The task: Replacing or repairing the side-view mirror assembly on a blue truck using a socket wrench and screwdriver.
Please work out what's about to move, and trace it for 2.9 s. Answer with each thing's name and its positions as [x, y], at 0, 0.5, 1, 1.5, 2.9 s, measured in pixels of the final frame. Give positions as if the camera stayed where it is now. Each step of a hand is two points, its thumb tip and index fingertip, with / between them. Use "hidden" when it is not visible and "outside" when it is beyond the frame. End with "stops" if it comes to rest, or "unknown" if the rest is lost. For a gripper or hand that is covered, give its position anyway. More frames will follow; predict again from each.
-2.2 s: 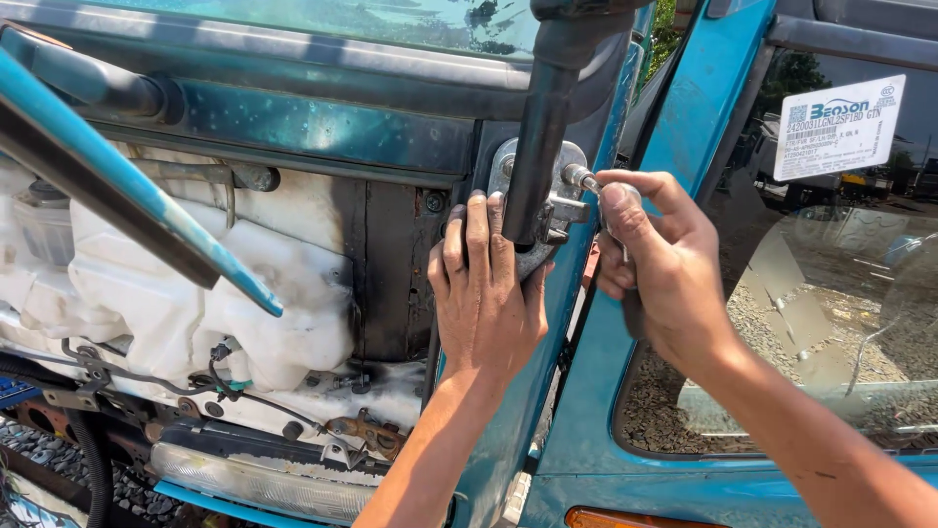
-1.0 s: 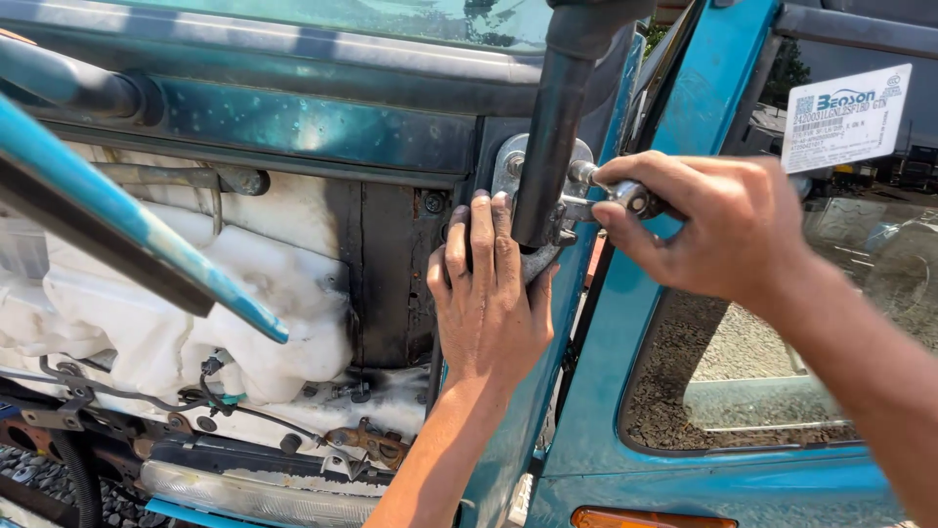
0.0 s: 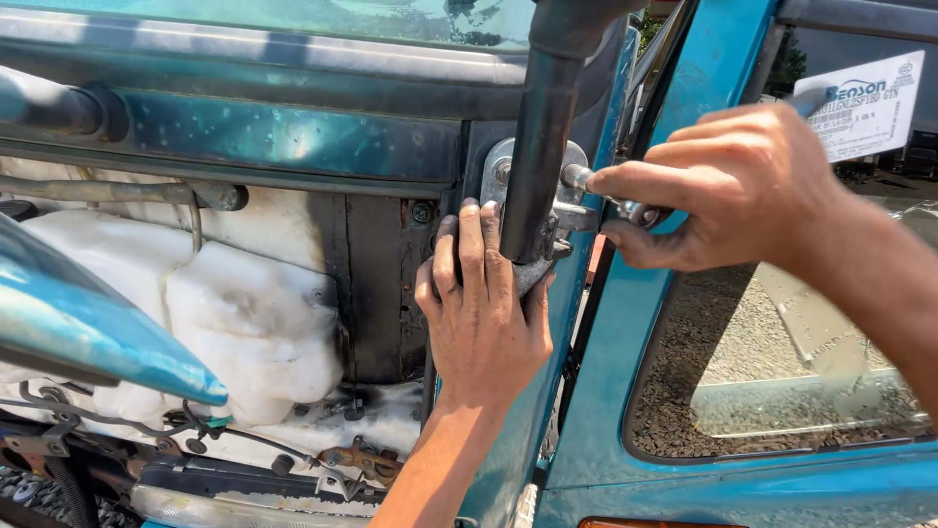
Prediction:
chrome ratchet socket wrench with grey-blue grip: [682, 183] [687, 183] [644, 217] [687, 172] [683, 128]
left hand: [543, 276]/[483, 213] [548, 281]/[486, 219] [542, 269]/[479, 213] [538, 271]/[477, 209] [653, 212]/[624, 141]
right hand: [603, 195]/[607, 163] [591, 224]/[657, 197] [598, 215]/[641, 212] [674, 161]/[603, 150] [662, 164]/[733, 105]

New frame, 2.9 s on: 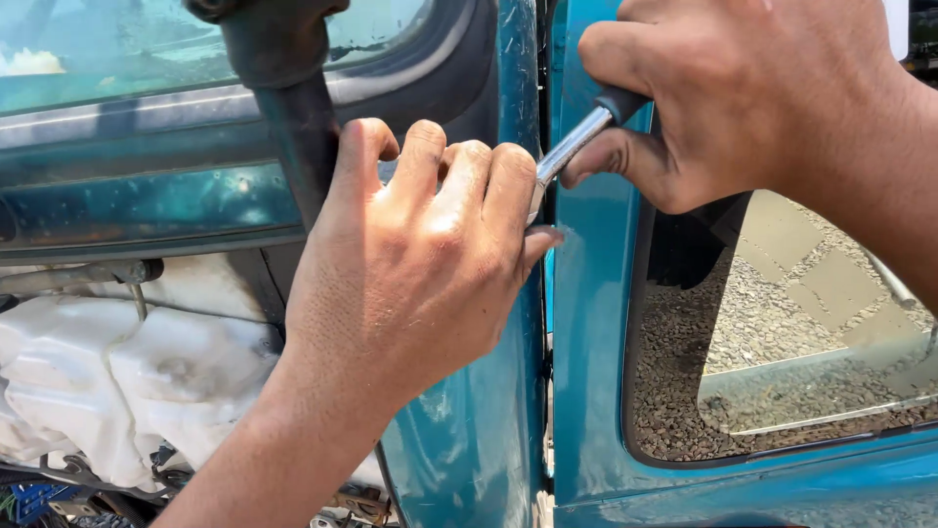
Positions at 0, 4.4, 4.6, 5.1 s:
chrome ratchet socket wrench with grey-blue grip: [586, 132] [510, 141] [516, 170] [543, 188]
left hand: [550, 245]/[486, 169] [513, 193]/[468, 118] [480, 231]/[471, 152] [487, 235]/[484, 171]

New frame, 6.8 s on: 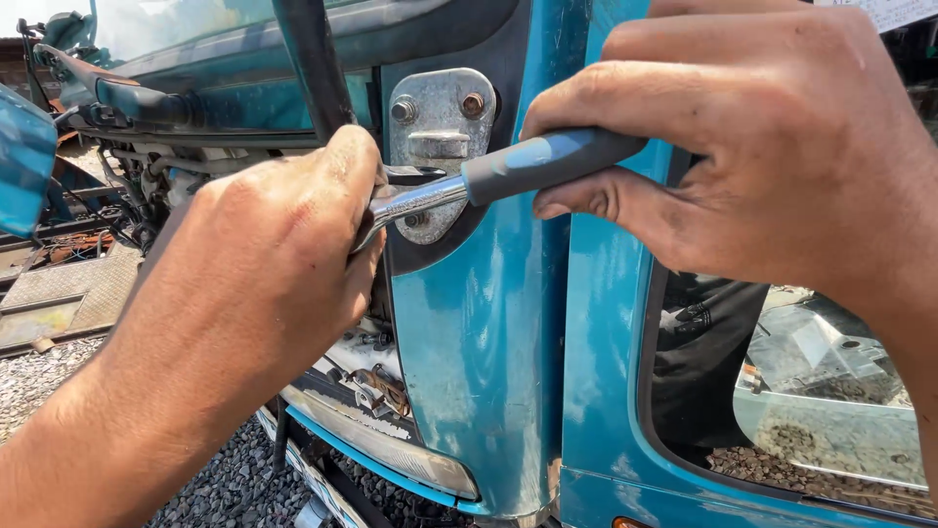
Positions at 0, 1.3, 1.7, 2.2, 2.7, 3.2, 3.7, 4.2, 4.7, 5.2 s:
chrome ratchet socket wrench with grey-blue grip: [476, 180] [418, 181] [464, 191] [531, 270] [464, 351] [516, 362] [531, 291] [564, 336] [513, 343] [506, 269]
left hand: [379, 240]/[346, 203] [422, 244]/[399, 229] [448, 246]/[429, 222] [453, 265]/[456, 249] [428, 309]/[488, 246] [531, 248]/[519, 261] [557, 299]/[548, 287] [584, 221]/[564, 285] [552, 289]/[523, 309] [552, 297]/[519, 303]
right hand: [564, 216]/[554, 128] [490, 129]/[430, 93] [534, 150]/[512, 121] [573, 307]/[601, 263] [460, 388]/[493, 388] [587, 412]/[577, 401] [682, 431]/[681, 426] [700, 447]/[704, 438] [690, 446]/[693, 439] [694, 446]/[696, 433]

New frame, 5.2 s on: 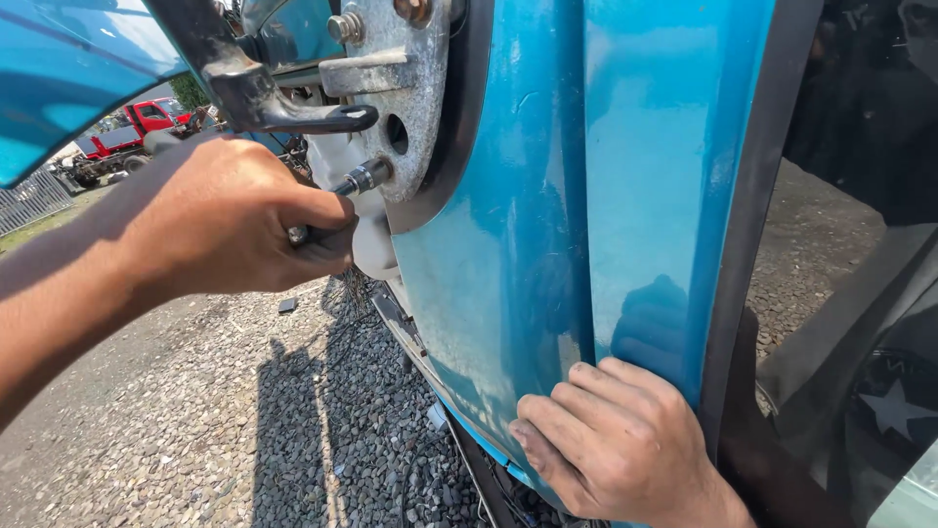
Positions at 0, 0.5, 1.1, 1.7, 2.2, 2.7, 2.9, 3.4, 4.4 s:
chrome ratchet socket wrench with grey-blue grip: [286, 220] [249, 200] [292, 207] [286, 209] [293, 233] [286, 270] [247, 193] [296, 235] [305, 289]
left hand: [356, 248]/[321, 252] [349, 249]/[321, 244] [377, 220]/[354, 234] [363, 233]/[332, 245] [331, 219]/[311, 244] [352, 217]/[328, 244] [348, 214]/[327, 248] [347, 226]/[341, 250] [352, 215]/[332, 256]
right hand: [518, 423]/[533, 412] [518, 412]/[535, 405] [533, 406]/[546, 395] [529, 408]/[546, 402] [518, 427]/[536, 410] [518, 434]/[536, 412] [528, 431]/[548, 416] [513, 425]/[532, 407] [509, 414]/[532, 408]

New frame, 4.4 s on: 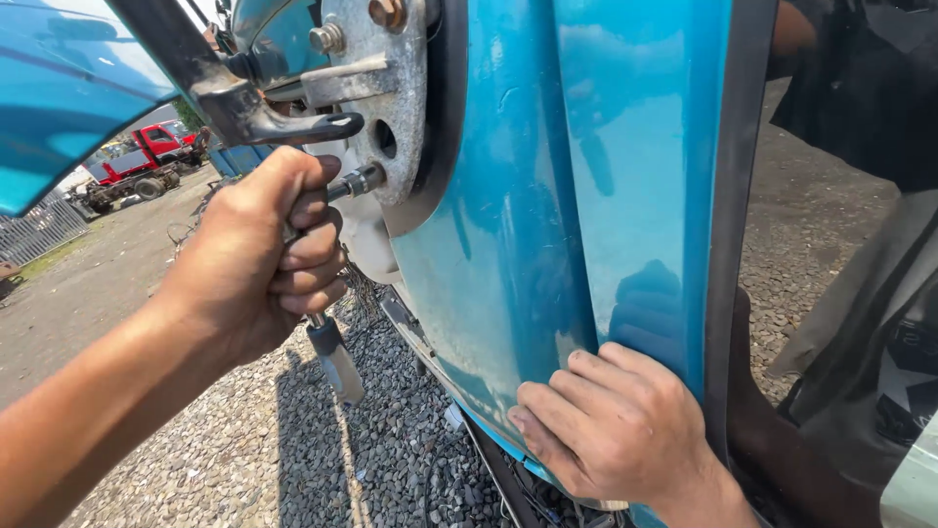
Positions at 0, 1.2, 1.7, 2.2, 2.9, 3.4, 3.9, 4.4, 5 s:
chrome ratchet socket wrench with grey-blue grip: [311, 293] [321, 250] [294, 208] [346, 311] [330, 197] [349, 282] [348, 241] [321, 297] [362, 241]
left hand: [354, 221]/[336, 261] [348, 174]/[343, 224] [387, 263]/[361, 256] [330, 189]/[317, 240] [399, 208]/[381, 220] [314, 153]/[299, 203] [364, 244]/[368, 270] [293, 169]/[296, 225] [393, 218]/[364, 252]
right hand: [512, 413]/[535, 407] [285, 302]/[299, 303] [287, 291]/[294, 277] [343, 366]/[354, 367] [351, 291]/[352, 282] [361, 332]/[367, 291] [314, 307]/[316, 288] [331, 328]/[344, 310] [335, 328]/[337, 308]

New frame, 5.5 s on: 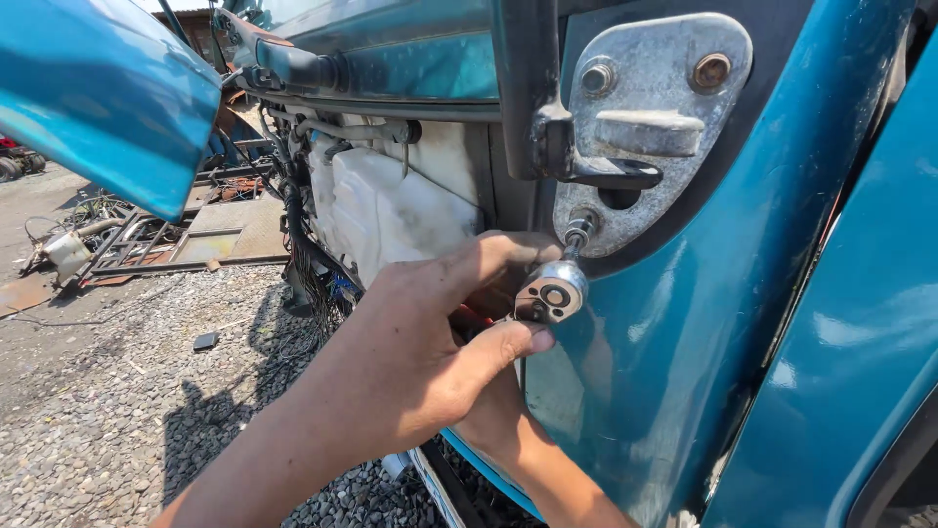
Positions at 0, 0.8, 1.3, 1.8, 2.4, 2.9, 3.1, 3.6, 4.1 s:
chrome ratchet socket wrench with grey-blue grip: [520, 305] [529, 325] [571, 301] [543, 354] [442, 271] [461, 359] [405, 264] [429, 337] [405, 251]
left hand: [540, 338]/[553, 265] [547, 299]/[543, 246] [454, 240]/[488, 240] [465, 254]/[501, 269] [484, 276]/[485, 247] [458, 219]/[441, 247] [456, 240]/[434, 235] [479, 266]/[462, 256] [433, 283]/[444, 251]
right hand: [439, 362]/[445, 370] [495, 380]/[497, 343] [586, 345]/[606, 287] [536, 394]/[563, 360] [606, 388]/[601, 362] [697, 406]/[683, 400] [701, 411]/[689, 403] [687, 412]/[672, 401] [687, 405]/[679, 397]

